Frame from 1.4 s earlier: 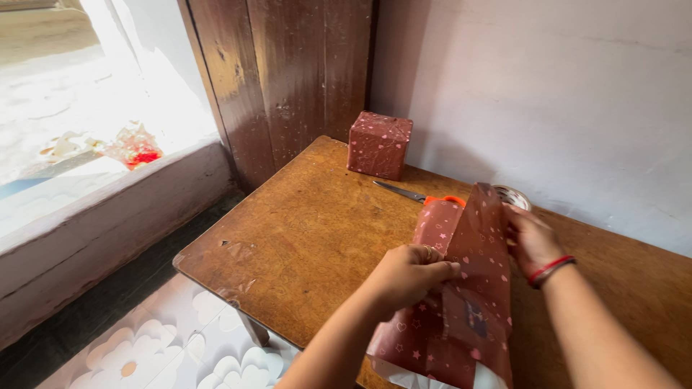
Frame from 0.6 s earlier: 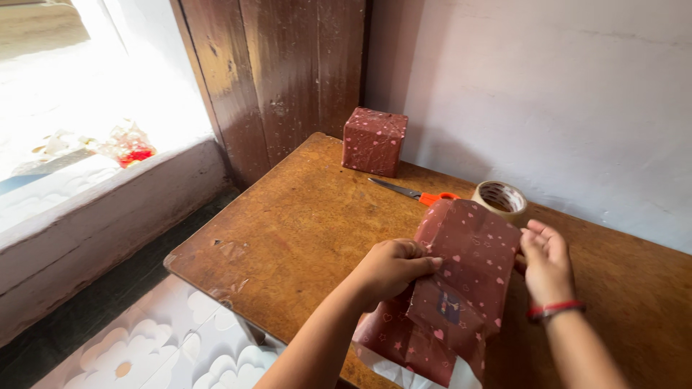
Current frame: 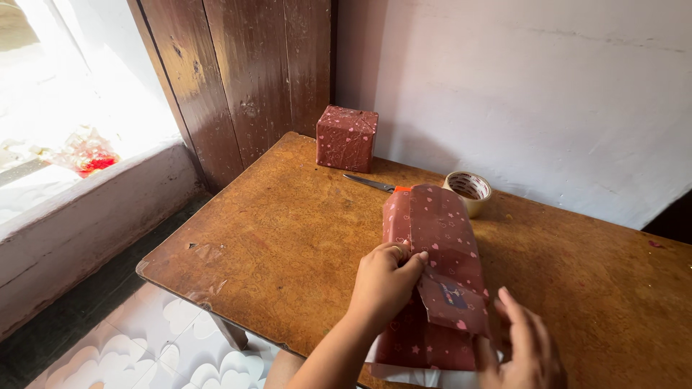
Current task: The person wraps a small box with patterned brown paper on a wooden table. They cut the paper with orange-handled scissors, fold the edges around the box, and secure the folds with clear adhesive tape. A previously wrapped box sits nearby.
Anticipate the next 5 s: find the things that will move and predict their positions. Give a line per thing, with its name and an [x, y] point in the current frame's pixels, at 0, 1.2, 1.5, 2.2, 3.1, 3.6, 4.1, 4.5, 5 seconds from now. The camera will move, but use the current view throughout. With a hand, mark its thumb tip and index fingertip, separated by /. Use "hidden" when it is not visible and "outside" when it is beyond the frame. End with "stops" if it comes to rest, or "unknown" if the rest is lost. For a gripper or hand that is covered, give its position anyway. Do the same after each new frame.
left hand: [423, 254]/[407, 268] [424, 264]/[408, 274] [423, 271]/[405, 281] [415, 270]/[394, 284] [406, 280]/[376, 307] [386, 252]/[372, 251] [419, 266]/[395, 246] [415, 263]/[405, 247] [412, 263]/[401, 248]
right hand: [471, 338]/[503, 295] [435, 235]/[451, 209] [431, 233]/[450, 200] [422, 232]/[445, 202] [411, 225]/[429, 198] [414, 227]/[432, 200] [418, 219]/[434, 194] [430, 222]/[433, 195] [417, 245]/[435, 210]

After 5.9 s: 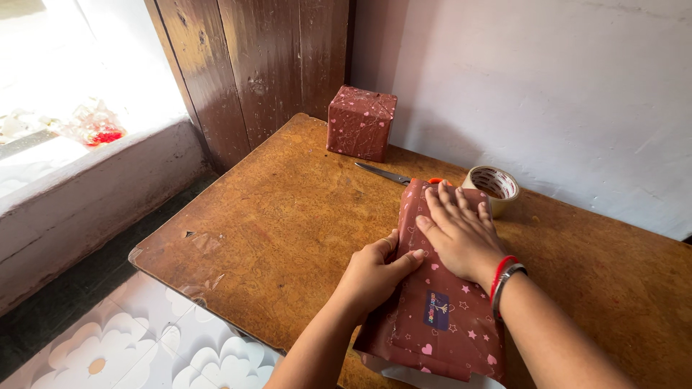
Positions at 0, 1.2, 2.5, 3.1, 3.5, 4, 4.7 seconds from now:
box in brown heart-patterned paper with blue label: [440, 281] [436, 280] [435, 268] [432, 266] [426, 266] stops
strip of clear adhesive tape: [203, 242] [203, 242] [186, 236] [252, 210] [391, 226] [397, 231] [405, 226]
left hand: [420, 256]/[408, 237] [194, 255]/[178, 252] [179, 231]/[181, 236] [262, 218]/[259, 215] [390, 224]/[388, 223] [394, 235]/[393, 226] [401, 232]/[395, 221]

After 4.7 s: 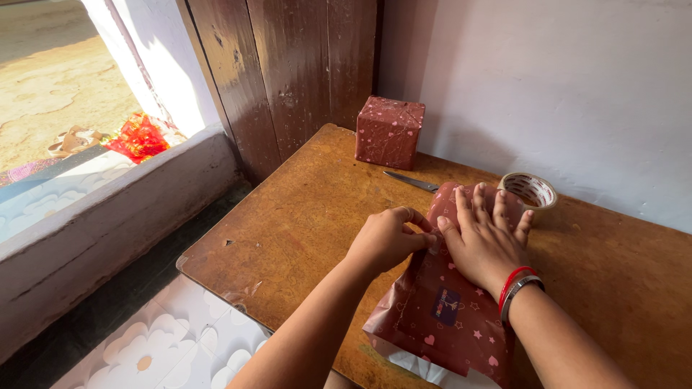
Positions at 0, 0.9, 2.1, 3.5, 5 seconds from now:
left hand: [431, 244]/[424, 232] [434, 249]/[401, 222] [423, 249]/[418, 244] [422, 250]/[420, 253] [438, 234]/[412, 254]

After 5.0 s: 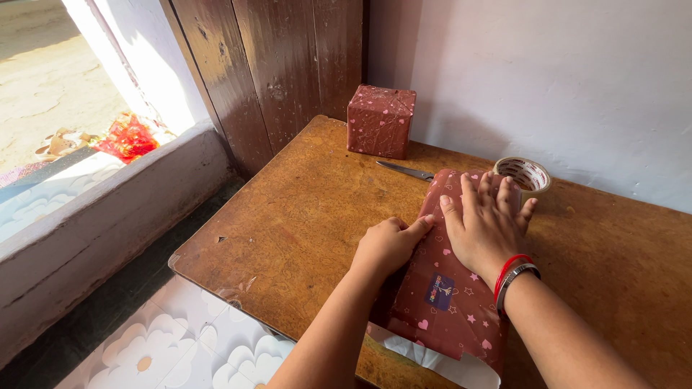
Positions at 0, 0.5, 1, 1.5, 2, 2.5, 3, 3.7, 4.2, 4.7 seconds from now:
box in brown heart-patterned paper with blue label: [449, 270] [450, 271] [449, 269] [444, 269] [448, 265] [405, 239] [380, 211] stops
left hand: [433, 219]/[408, 241] [438, 220]/[412, 245] [428, 215]/[403, 234] [408, 248]/[402, 268] [359, 314]/[367, 257] [330, 281]/[331, 258] [322, 264]/[305, 243] [321, 268]/[318, 230] [323, 273]/[322, 235] [315, 271]/[319, 235]
right hand: [446, 201]/[469, 173] [447, 204]/[473, 173] [438, 203]/[472, 175] [426, 214]/[466, 177] [432, 204]/[466, 175] [379, 189]/[407, 156] [362, 151]/[373, 130] [426, 252]/[408, 221] [429, 254]/[415, 225] [430, 257]/[416, 227]

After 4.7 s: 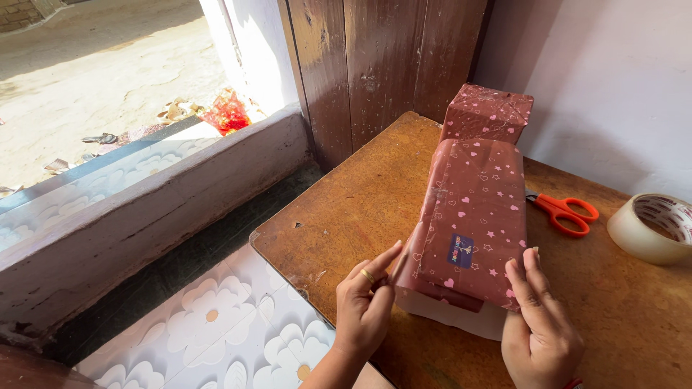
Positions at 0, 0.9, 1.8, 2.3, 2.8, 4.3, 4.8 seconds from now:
left hand: [385, 284]/[395, 246] [415, 282]/[409, 280] [524, 230]/[529, 212] [518, 228]/[533, 215] [523, 231]/[535, 217] [518, 234]/[533, 214] [517, 232]/[533, 214]
right hand: [523, 301]/[513, 263] [543, 295]/[537, 263] [546, 306]/[543, 292] [563, 253]/[558, 251] [525, 231]/[542, 250] [543, 253]/[535, 271] [521, 263]/[536, 282]

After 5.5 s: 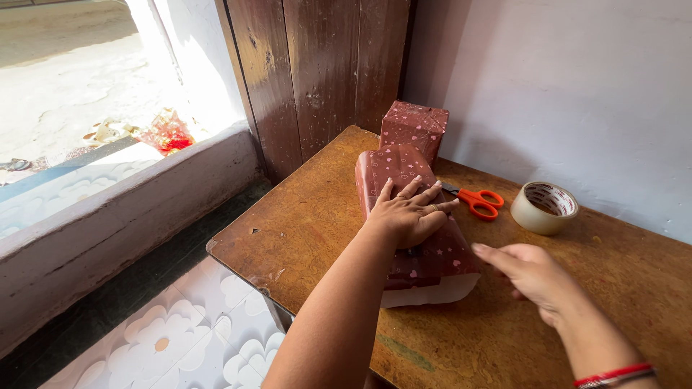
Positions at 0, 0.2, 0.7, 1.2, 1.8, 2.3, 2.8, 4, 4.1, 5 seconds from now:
box in brown heart-patterned paper with blue label: [414, 225] [412, 227] [413, 228] [429, 241] [462, 282] [453, 276] stops
left hand: [443, 214]/[454, 202] [443, 213]/[454, 202] [443, 215]/[455, 203] [462, 229]/[478, 226] [355, 280]/[380, 254] [382, 290]/[382, 262] [374, 301]/[387, 269] [399, 246]/[381, 268] [417, 247]/[388, 258] [413, 257]/[379, 264]
right hand: [479, 252]/[488, 273] [466, 260]/[470, 271] [480, 278]/[486, 267] [526, 261]/[506, 249] [510, 287]/[494, 254] [494, 302]/[472, 265] [460, 269]/[457, 259] [414, 235]/[412, 231] stops

